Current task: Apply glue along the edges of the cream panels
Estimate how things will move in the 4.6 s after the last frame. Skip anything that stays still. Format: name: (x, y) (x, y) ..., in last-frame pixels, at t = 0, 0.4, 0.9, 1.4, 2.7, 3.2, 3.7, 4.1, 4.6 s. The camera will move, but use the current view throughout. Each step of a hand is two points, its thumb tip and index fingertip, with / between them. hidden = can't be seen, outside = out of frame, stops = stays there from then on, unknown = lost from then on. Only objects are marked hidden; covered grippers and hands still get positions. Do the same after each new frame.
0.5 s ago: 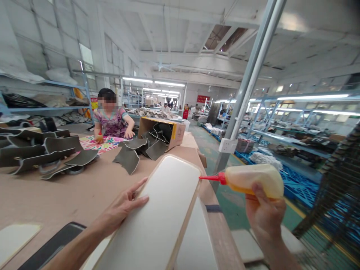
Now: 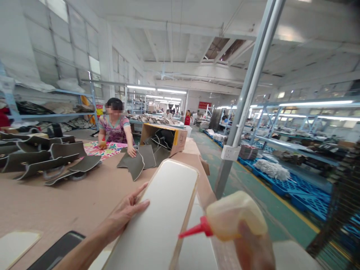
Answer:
glue squeeze bottle with red nozzle: (232, 217) (270, 189) (260, 191) (231, 249) (215, 207) (218, 198) (216, 200) (219, 201) (206, 237)
cream rounded panel: (157, 224) (161, 221) (160, 223) (159, 235) (163, 232) (166, 233) (166, 232) (166, 229) (158, 230)
left hand: (153, 200)/(148, 184) (145, 208)/(144, 189) (145, 210)/(144, 190) (156, 201)/(150, 185) (160, 213)/(165, 197) (164, 214)/(169, 195) (164, 211)/(169, 193) (161, 210)/(165, 193) (156, 209)/(160, 192)
right hand: (242, 216)/(240, 204) (273, 188)/(277, 184) (262, 192)/(270, 182) (233, 246)/(231, 221) (216, 210)/(221, 201) (217, 207)/(224, 198) (217, 210)/(225, 200) (220, 210)/(226, 202) (210, 231)/(214, 217)

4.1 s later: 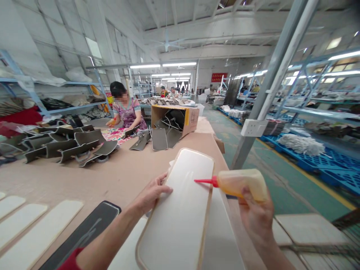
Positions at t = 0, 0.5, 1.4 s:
glue squeeze bottle with red nozzle: (240, 184) (222, 218) (230, 199)
cream rounded panel: (179, 208) (171, 208) (174, 213)
right hand: (241, 194)/(248, 184) (228, 214)/(231, 198) (232, 201)/(239, 188)

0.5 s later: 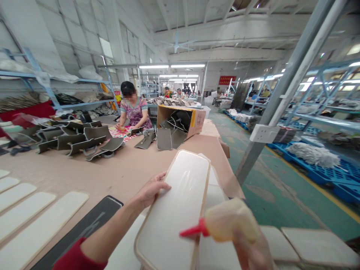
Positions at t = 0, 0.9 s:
glue squeeze bottle with red nozzle: (228, 221) (236, 202)
right hand: (235, 218)/(238, 202) (239, 204)/(246, 192)

